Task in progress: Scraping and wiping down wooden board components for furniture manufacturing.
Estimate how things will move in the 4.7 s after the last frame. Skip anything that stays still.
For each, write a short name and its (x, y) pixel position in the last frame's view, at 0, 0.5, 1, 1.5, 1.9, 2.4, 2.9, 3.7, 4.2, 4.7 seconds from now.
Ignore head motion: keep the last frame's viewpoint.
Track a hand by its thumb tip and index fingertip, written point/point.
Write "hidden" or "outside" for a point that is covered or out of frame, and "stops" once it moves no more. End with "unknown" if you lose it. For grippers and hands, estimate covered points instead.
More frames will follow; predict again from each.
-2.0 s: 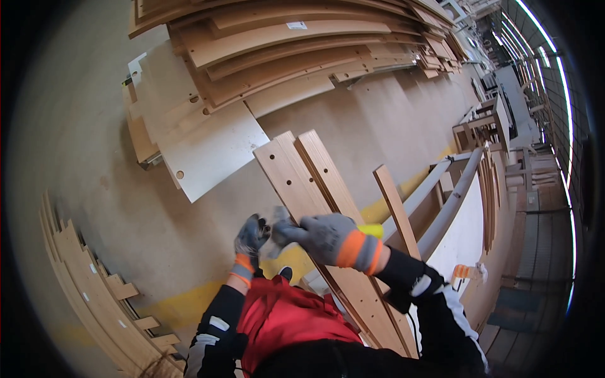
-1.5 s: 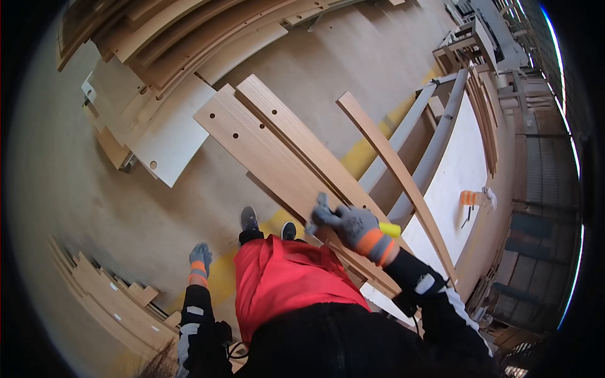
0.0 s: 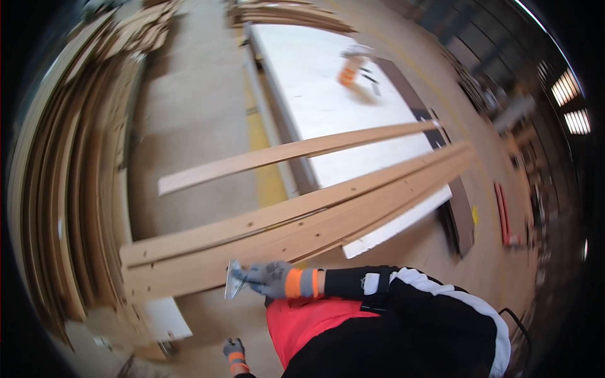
scraper with yellow handle: (240, 278) (401, 238) (437, 276) (446, 201) (442, 189) (438, 178) (441, 157) (442, 178) (461, 182) (464, 161)
narrow wooden slat with label: (307, 148) (307, 148) (307, 148) (307, 148) (307, 148) (324, 161) (352, 160) (381, 191) (389, 184) (388, 181)
long wooden board with drilled holes: (307, 204) (307, 204) (376, 164) (391, 173) (425, 162) stops
left hand: (239, 336)/(238, 337) (345, 239)/(348, 217) (376, 197)/(363, 167) (385, 219)/(377, 187) (379, 174)/(374, 147) (343, 151)/(340, 142) (376, 165)/(373, 148) (413, 184)/(410, 161) (410, 188)/(407, 173) (431, 164)/(428, 161)
right hand: (255, 284)/(234, 268) (396, 255)/(402, 231) (433, 285)/(440, 268) (446, 207)/(445, 189) (441, 175)/(433, 168) (440, 171)/(427, 170) (441, 157)/(436, 149) (442, 179)/(439, 174) (461, 186)/(462, 177) (466, 163)/(463, 159)

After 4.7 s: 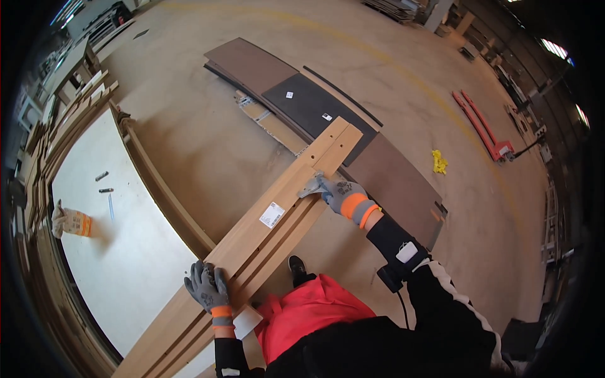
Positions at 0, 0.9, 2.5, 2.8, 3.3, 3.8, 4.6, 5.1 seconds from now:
scraper with yellow handle: (323, 188) (327, 170) (274, 211) (272, 206) (313, 147) (311, 149) (276, 194) (276, 189)
narrow wooden slat with label: (219, 268) (222, 282) (199, 295) stops
left hand: (213, 273)/(209, 268) (213, 271)/(210, 272) (247, 251)/(225, 249) stops
right hand: (326, 193)/(322, 181) (331, 173)/(312, 170) (280, 212)/(265, 220) (279, 204)/(262, 214) (321, 140)/(311, 160) (319, 149)/(311, 161) (282, 195)/(275, 209) (285, 188)/(279, 203)

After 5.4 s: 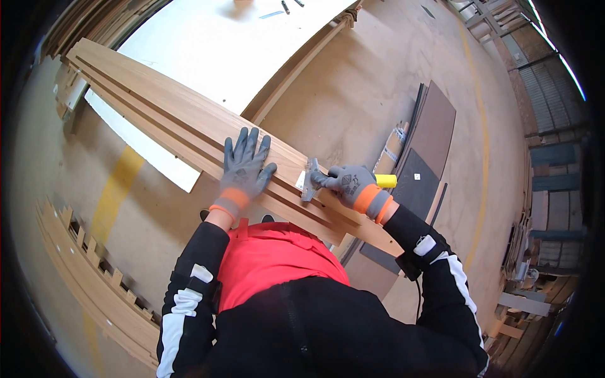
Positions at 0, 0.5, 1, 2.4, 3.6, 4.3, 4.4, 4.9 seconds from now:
scraper with yellow handle: (333, 180) (328, 179) (290, 155) (123, 63) (135, 20) (97, 175) (99, 182) (98, 203)
narrow wooden slat with label: (194, 117) (194, 117) (194, 117) (194, 117) (194, 117) (190, 108) (189, 107) (173, 100)
right hand: (334, 187)/(320, 184) (327, 185)/(310, 180) (292, 163)/(287, 160) (124, 65)/(126, 65) (131, 23)/(136, 22) (101, 162)/(113, 157) (102, 171)/(114, 167) (102, 196)/(116, 202)

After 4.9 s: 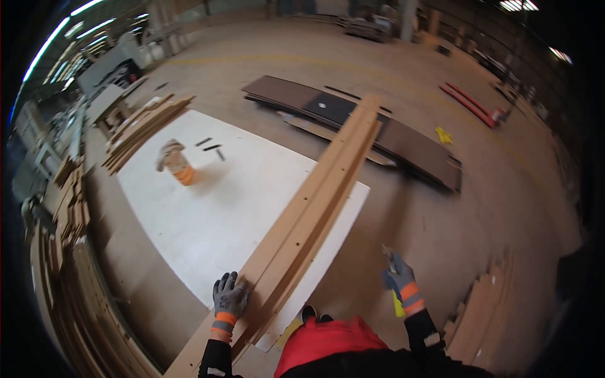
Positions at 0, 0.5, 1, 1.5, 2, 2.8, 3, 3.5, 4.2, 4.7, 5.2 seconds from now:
scraper with yellow handle: (393, 279) (388, 234) (385, 152) (372, 134) (373, 124) (368, 121) (368, 122) (369, 121) (372, 124) (358, 136) (345, 146)
narrow wooden slat with label: (276, 255) (299, 245) (316, 227) (316, 213) (318, 215) (325, 200) stops
left hand: (254, 296)/(249, 283) (274, 292)/(257, 274) (307, 244)/(290, 228) (306, 227)/(293, 221) (305, 227)/(293, 222) (310, 199)/(309, 203) (311, 197)/(310, 200) (315, 198)/(312, 201) (315, 205)/(312, 207) (317, 197)/(314, 198) (316, 197)/(313, 198)
right hand: (386, 273)/(389, 253) (393, 239)/(392, 228) (388, 159)/(387, 151) (377, 139)/(372, 132) (375, 124)/(369, 121) (374, 120)/(363, 123) (374, 122)/(361, 126) (373, 123)/(362, 127) (376, 126)/(368, 130) (362, 138)/(353, 143) (350, 147)/(342, 154)

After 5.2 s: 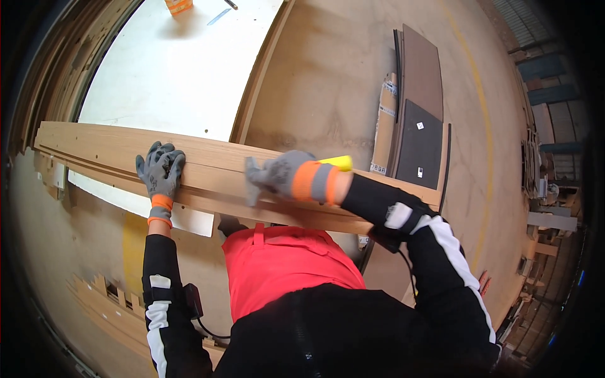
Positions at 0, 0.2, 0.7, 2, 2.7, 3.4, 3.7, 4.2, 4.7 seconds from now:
scraper with yellow handle: (279, 176) (361, 180) (378, 196) (308, 184) (280, 180) (236, 158) (214, 163) (164, 148) (106, 142)
left hand: (181, 158)/(179, 154) (178, 157)/(176, 153) (172, 157)/(171, 153) (179, 157)/(177, 153) (186, 157)/(184, 153) (185, 213)/(176, 193) (261, 222)/(259, 201) (262, 217)/(257, 188) (264, 213)/(271, 192)
right hand: (276, 185)/(258, 175) (359, 189)/(339, 192) (382, 203)/(366, 211) (306, 191)/(291, 186) (270, 192)/(259, 183) (228, 168)/(214, 163) (214, 174)/(206, 165) (167, 154)/(163, 152) (105, 146)/(106, 145)

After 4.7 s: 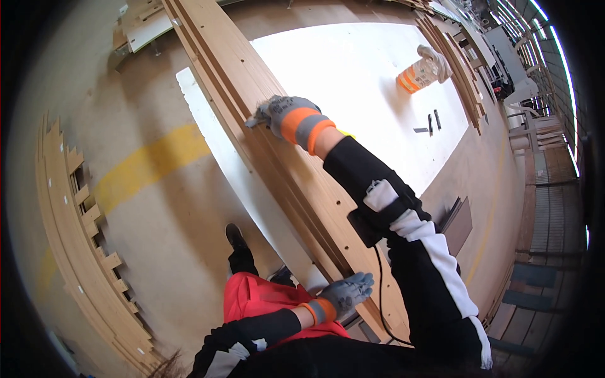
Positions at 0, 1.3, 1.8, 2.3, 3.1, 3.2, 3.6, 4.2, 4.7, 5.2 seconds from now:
scraper with yellow handle: (272, 115) (228, 46) (227, 47) (206, 22) (202, 16) (205, 18) (199, 5) (147, 3) (205, 1) (173, 10)
left hand: (356, 301)/(367, 289) (269, 182)/(293, 164) (243, 127)/(258, 113) (236, 75)/(245, 74) (225, 63)/(236, 50) (231, 75)/(245, 61) (225, 52)/(241, 44) (232, 67)/(237, 63) (218, 58)/(232, 34) (209, 59)/(227, 43)
right hand: (270, 120)/(266, 115) (217, 47)/(218, 49) (219, 48)/(222, 44) (201, 22)/(200, 26) (198, 17)/(200, 16) (199, 21)/(202, 19) (195, 7)/(194, 7) (137, 7)/(130, 7) (200, 4)/(199, 4) (167, 13)/(165, 13)

